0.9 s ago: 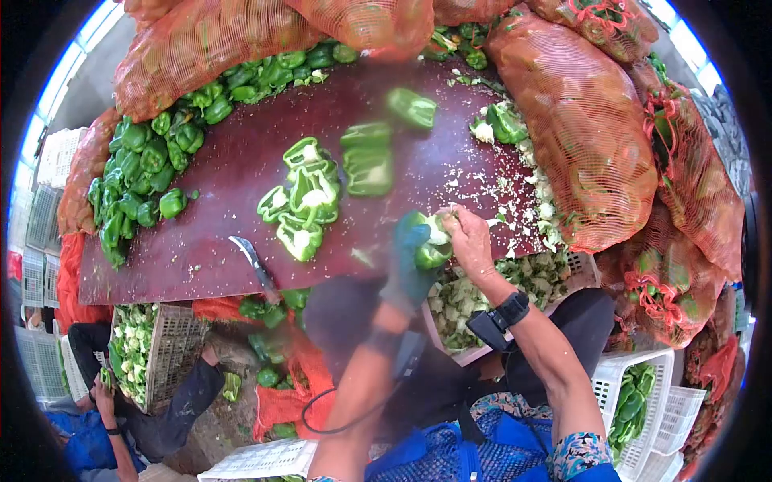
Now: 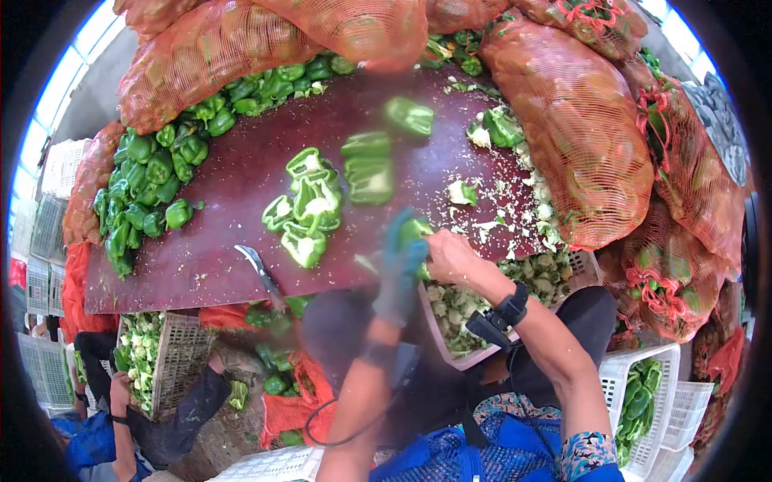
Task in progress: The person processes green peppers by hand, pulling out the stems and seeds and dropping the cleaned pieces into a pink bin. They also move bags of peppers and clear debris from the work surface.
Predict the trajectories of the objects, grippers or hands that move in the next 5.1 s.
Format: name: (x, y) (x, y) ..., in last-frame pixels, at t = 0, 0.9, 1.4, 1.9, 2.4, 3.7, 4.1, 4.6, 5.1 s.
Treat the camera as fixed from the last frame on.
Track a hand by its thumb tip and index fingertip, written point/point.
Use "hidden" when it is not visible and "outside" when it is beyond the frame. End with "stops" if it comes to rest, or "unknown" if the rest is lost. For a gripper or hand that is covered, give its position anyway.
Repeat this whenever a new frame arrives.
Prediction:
green pepper half: (416, 239) (425, 247) (442, 258) (492, 256) (659, 359) hidden hidden hidden hidden
pepper stem piece with white core: (463, 193) (463, 193) (463, 193) (463, 193) (463, 193) (460, 243) (470, 268) hidden hidden
left hand: (420, 243)/(412, 218) (433, 254)/(428, 231) (445, 257)/(440, 227) (516, 268)/(506, 226) (574, 283)/(580, 253) (451, 238)/(455, 226) (467, 282)/(471, 260) (491, 299)/(494, 284) (458, 264)/(461, 253)
right hand: (422, 261)/(423, 252) (431, 257)/(435, 252) (463, 246)/(471, 263) (513, 249)/(486, 240) (657, 361)/(656, 353) (457, 254)/(463, 228) (473, 280)/(478, 263) (540, 282)/(527, 272) (640, 330)/(651, 317)

